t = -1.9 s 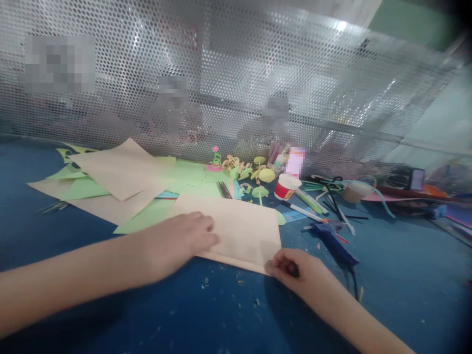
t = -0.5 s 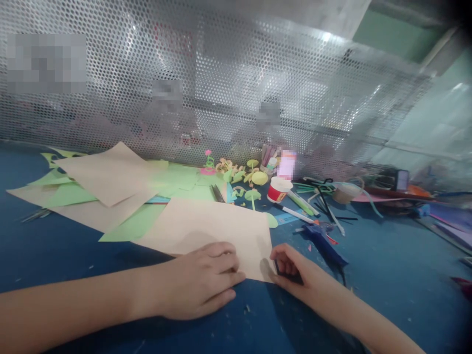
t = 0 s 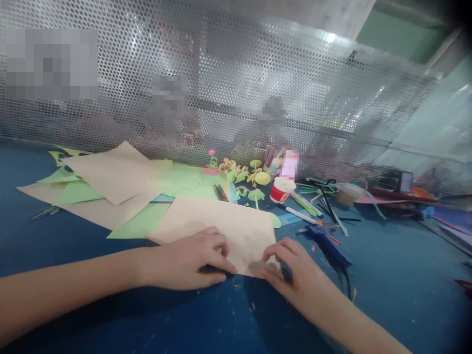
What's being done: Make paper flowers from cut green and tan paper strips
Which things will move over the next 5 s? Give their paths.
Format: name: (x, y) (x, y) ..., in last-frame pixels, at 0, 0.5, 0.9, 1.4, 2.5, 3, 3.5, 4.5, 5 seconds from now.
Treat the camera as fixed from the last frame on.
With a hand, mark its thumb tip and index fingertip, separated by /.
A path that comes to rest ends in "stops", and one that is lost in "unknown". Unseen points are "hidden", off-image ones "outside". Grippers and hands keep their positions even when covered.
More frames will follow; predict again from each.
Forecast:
left hand: (224, 278)/(241, 277) (217, 264)/(224, 269) (223, 256)/(233, 263) (221, 262)/(235, 266) (190, 261)/(203, 264) (170, 259)/(178, 261) (156, 253)/(160, 254) (171, 255)/(172, 247) (165, 256)/(172, 253)
right hand: (266, 270)/(264, 268) (264, 271)/(267, 271) (258, 261)/(265, 268) (255, 262)/(263, 258) (257, 270)/(253, 258) (210, 258)/(215, 262) (209, 259)/(214, 262) (212, 264)/(182, 262) (225, 271)/(194, 265)

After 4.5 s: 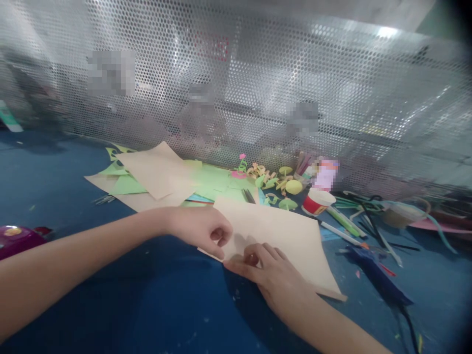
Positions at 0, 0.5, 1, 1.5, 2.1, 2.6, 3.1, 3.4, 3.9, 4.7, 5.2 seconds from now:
tan paper sheet with folded edge: (267, 243) (267, 241) (267, 241) (267, 244) (269, 243) (264, 244) (289, 188) (271, 212) (271, 246) (269, 243) (266, 251)
left hand: (219, 257)/(218, 248) (212, 256)/(217, 254) (203, 254)/(211, 251) (224, 241)/(225, 245) (245, 271)/(244, 267) (196, 246)/(202, 245) (216, 148)/(230, 166) (233, 152)/(260, 182) (259, 214)/(263, 223) (269, 215)/(264, 217) (262, 223)/(267, 225)
right hand: (253, 271)/(225, 264) (267, 281)/(237, 269) (310, 287)/(273, 280) (312, 275)/(304, 265) (290, 282)/(289, 286) (291, 283)/(292, 288) (371, 221)/(363, 221) (332, 200)/(330, 211) unknown

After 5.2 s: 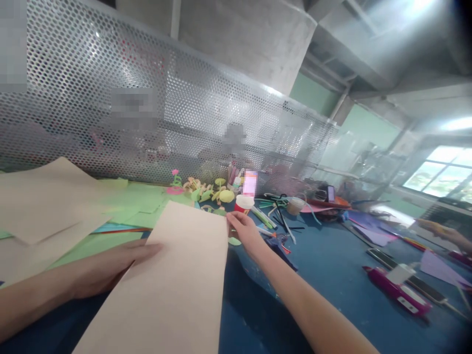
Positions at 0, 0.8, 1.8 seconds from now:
tan paper sheet with folded edge: (177, 275) (184, 261) (172, 243)
left hand: (168, 247)/(181, 247) (160, 233)/(175, 230) (150, 228)/(157, 218)
right hand: (228, 214)/(227, 220) (217, 221)/(220, 231) (216, 226)/(218, 236)

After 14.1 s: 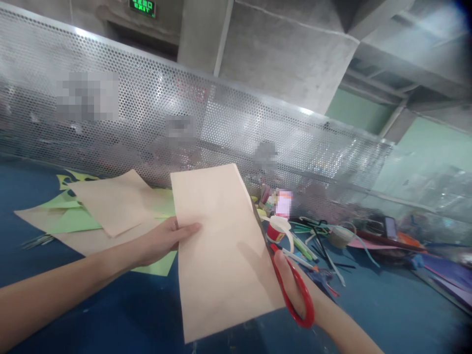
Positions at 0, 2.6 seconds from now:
tan paper sheet with folded edge: (221, 248) (218, 260)

